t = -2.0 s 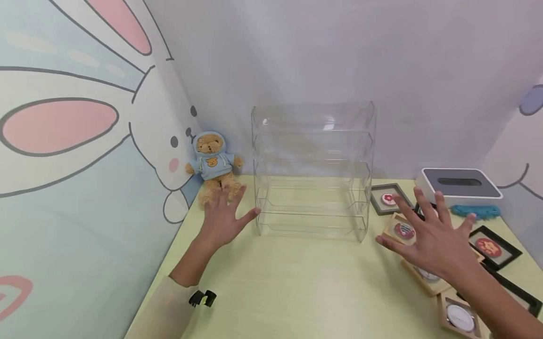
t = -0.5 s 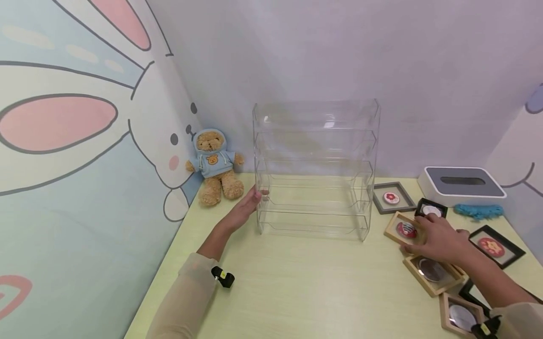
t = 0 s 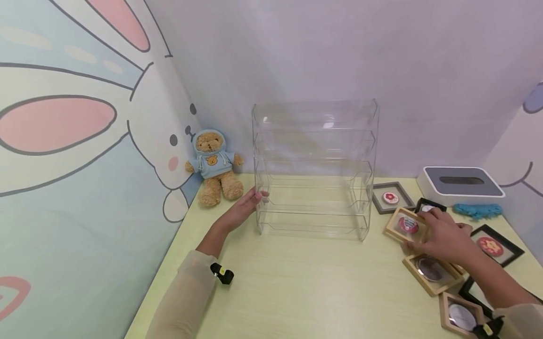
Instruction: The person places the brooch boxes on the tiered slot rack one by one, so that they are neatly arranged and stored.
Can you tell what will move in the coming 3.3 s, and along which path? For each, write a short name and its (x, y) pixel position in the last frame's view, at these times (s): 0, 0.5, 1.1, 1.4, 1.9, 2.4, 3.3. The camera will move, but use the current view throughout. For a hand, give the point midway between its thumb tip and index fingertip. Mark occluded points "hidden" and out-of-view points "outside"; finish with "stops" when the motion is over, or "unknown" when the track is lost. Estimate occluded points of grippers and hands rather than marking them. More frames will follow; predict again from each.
wooden box with red and green brooch: (407, 226) (417, 204) (422, 166) (414, 148) (378, 126) (336, 107) hidden
right hand: (417, 232) (427, 210) (439, 171) (427, 149) (389, 128) (344, 104) unknown

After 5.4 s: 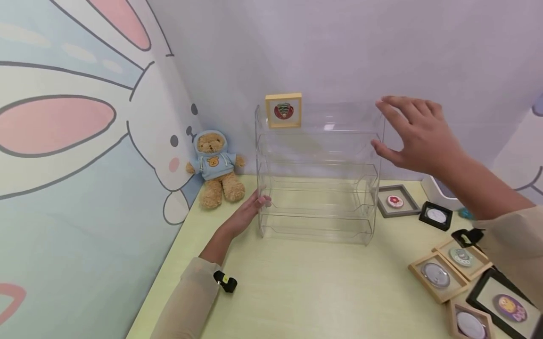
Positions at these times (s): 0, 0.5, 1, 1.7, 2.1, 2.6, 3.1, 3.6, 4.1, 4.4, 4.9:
wooden box with silver brooch: (436, 276) (436, 276) (436, 276) (436, 276) (436, 276) (436, 275) (435, 273) (428, 270) (417, 256) (422, 243) (433, 201)
right hand: (378, 121) (428, 147) (428, 204) (439, 268) (444, 273) (443, 268) (450, 273) (435, 276) (427, 263) (432, 248) (448, 204)

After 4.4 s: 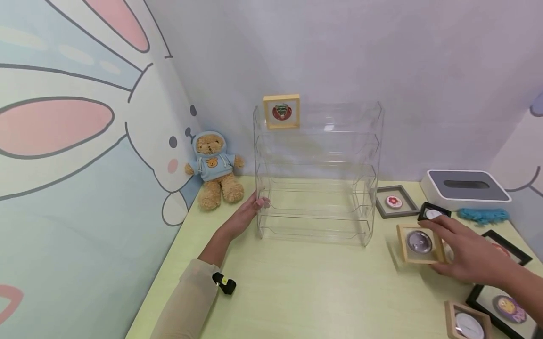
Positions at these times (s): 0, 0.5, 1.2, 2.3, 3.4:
wooden box with silver brooch: (420, 244) (430, 201) (417, 162) (356, 104) (324, 105)
right hand: (431, 249) (446, 205) (433, 164) (365, 100) (333, 101)

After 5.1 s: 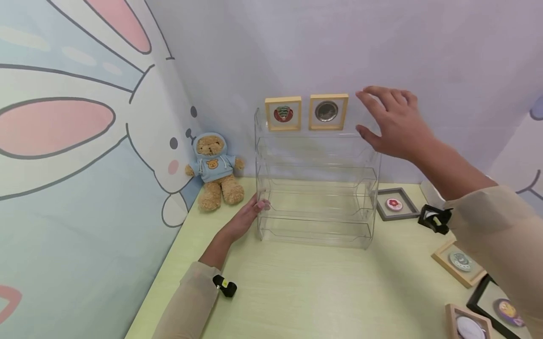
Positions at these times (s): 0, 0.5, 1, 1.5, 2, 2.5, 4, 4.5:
wooden box with pale green brooch: (460, 262) (460, 262) (460, 262) (460, 262) (460, 262) (466, 264) (459, 249) (459, 224)
right hand: (362, 109) (409, 124) (454, 165) (473, 218) (476, 249) (471, 266) (465, 256) (467, 225)

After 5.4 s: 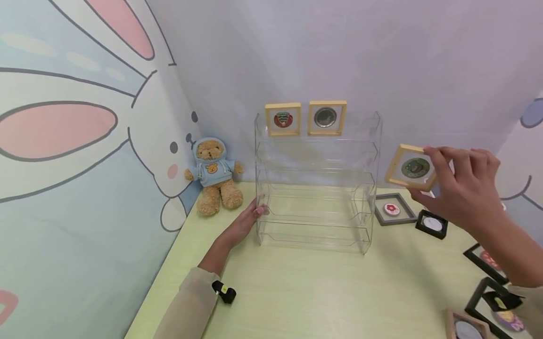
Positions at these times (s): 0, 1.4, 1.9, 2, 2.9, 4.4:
wooden box with pale green brooch: (414, 169) (301, 142) (288, 146) (287, 146) (281, 149) (281, 150)
right hand: (426, 170) (306, 141) (294, 146) (293, 146) (295, 153) (435, 204)

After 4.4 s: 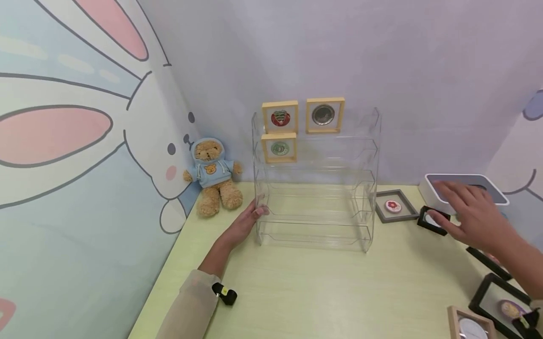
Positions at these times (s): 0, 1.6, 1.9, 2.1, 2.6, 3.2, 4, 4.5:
black box with red and gold brooch: (490, 261) hidden (497, 252) (499, 246) (487, 219) (445, 186) (376, 149) (338, 141)

